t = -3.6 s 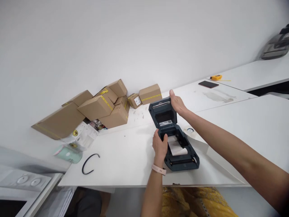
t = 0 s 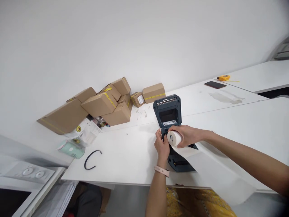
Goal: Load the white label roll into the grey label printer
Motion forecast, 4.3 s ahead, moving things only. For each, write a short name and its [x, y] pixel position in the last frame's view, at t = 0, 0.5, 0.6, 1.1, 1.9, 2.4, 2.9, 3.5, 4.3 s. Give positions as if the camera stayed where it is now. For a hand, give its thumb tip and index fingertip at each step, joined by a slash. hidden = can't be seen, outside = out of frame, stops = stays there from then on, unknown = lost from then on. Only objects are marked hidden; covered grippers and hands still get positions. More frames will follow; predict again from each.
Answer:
grey label printer: [173, 129] [173, 129] [173, 129] [173, 129] [178, 134] [182, 144] [182, 146] stops
left hand: [164, 136]/[161, 129] [164, 135]/[162, 130] [165, 135]/[162, 130] [166, 136]/[166, 132] [166, 139]/[162, 134] [193, 179]/[194, 182] [205, 188]/[212, 201] [173, 151]/[164, 145] [186, 176]/[196, 187]
right hand: [178, 146]/[169, 134] [176, 146]/[167, 135] [175, 146]/[166, 134] [173, 146]/[166, 134] [172, 88]/[165, 93] [197, 153]/[185, 143] [195, 153]/[193, 141] [194, 152]/[194, 141] [207, 163]/[192, 153]

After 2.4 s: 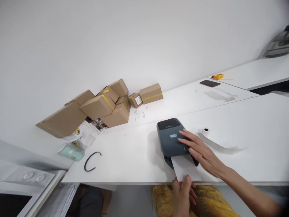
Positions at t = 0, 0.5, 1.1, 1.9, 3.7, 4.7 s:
left hand: [187, 174]/[189, 178] [198, 182]/[206, 195] [168, 149]/[160, 143] [181, 172]/[191, 183] unknown
right hand: [189, 150]/[178, 141] [188, 150]/[187, 139] [188, 149]/[189, 139] [199, 159]/[187, 150] [192, 157]/[188, 143] [194, 155]/[193, 142]

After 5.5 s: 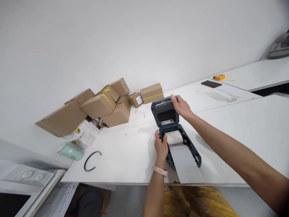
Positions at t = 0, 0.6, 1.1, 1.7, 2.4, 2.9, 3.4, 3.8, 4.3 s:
large white label roll: [174, 137] [174, 137] [172, 138] [171, 139] [201, 131] [194, 126] [199, 139] [190, 130] [191, 129]
small white paper roll: [208, 133] [208, 133] [208, 133] [208, 133] hidden hidden hidden hidden [215, 133]
right hand: [171, 95]/[171, 99] [182, 103]/[181, 100] [176, 142]/[167, 133] [178, 145]/[168, 136] [206, 138]/[194, 126] [198, 132]/[191, 121] [210, 147]/[194, 135] [196, 137]/[188, 125] [214, 136]/[210, 130]

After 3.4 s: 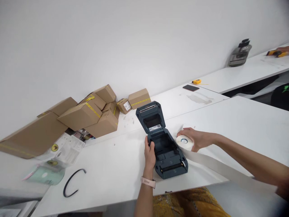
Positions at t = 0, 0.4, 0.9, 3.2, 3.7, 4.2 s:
large white label roll: [184, 143] [176, 134] stops
small white paper roll: hidden hidden [198, 135] [163, 142] stops
right hand: [194, 150]/[180, 140] [182, 141]/[174, 129] [197, 139]/[193, 133] [158, 147]/[157, 143] [164, 145]/[161, 145] [165, 149]/[160, 148]

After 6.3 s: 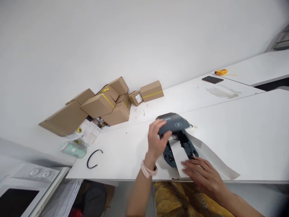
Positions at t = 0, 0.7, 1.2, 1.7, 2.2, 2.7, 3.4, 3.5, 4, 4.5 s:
grey label printer: [175, 136] [176, 142] [176, 142] [175, 143] [175, 143] [175, 143] [175, 143] [175, 143] [175, 143] [173, 138]
left hand: [170, 131]/[168, 122] [173, 165]/[178, 155] [173, 163]/[178, 157] unknown
right hand: [192, 173]/[183, 171] [193, 154]/[184, 145] [185, 146]/[180, 142] [196, 160]/[185, 149] [196, 159]/[185, 150] [189, 157]/[184, 152] [180, 154]/[177, 147] [180, 154]/[177, 147] [183, 156]/[179, 145] [175, 115]/[167, 111]

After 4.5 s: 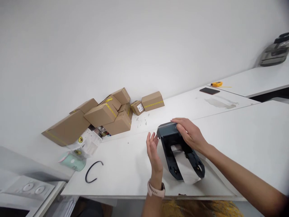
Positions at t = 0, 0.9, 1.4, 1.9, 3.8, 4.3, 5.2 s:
grey label printer: [177, 148] [174, 143] stops
large white label roll: [193, 138] [193, 138] [193, 138] [193, 138] [193, 134] [174, 144] [173, 147]
small white paper roll: [177, 148] [177, 148] [194, 140] [213, 131] hidden [208, 138] [208, 138]
left hand: [151, 142]/[150, 133] [166, 143]/[161, 136] [165, 143]/[160, 136] [165, 143]/[161, 137] [164, 143]/[161, 137] [164, 144]/[165, 140] [165, 144]/[166, 140]
right hand: [178, 125]/[171, 122] [172, 107]/[168, 102] unknown

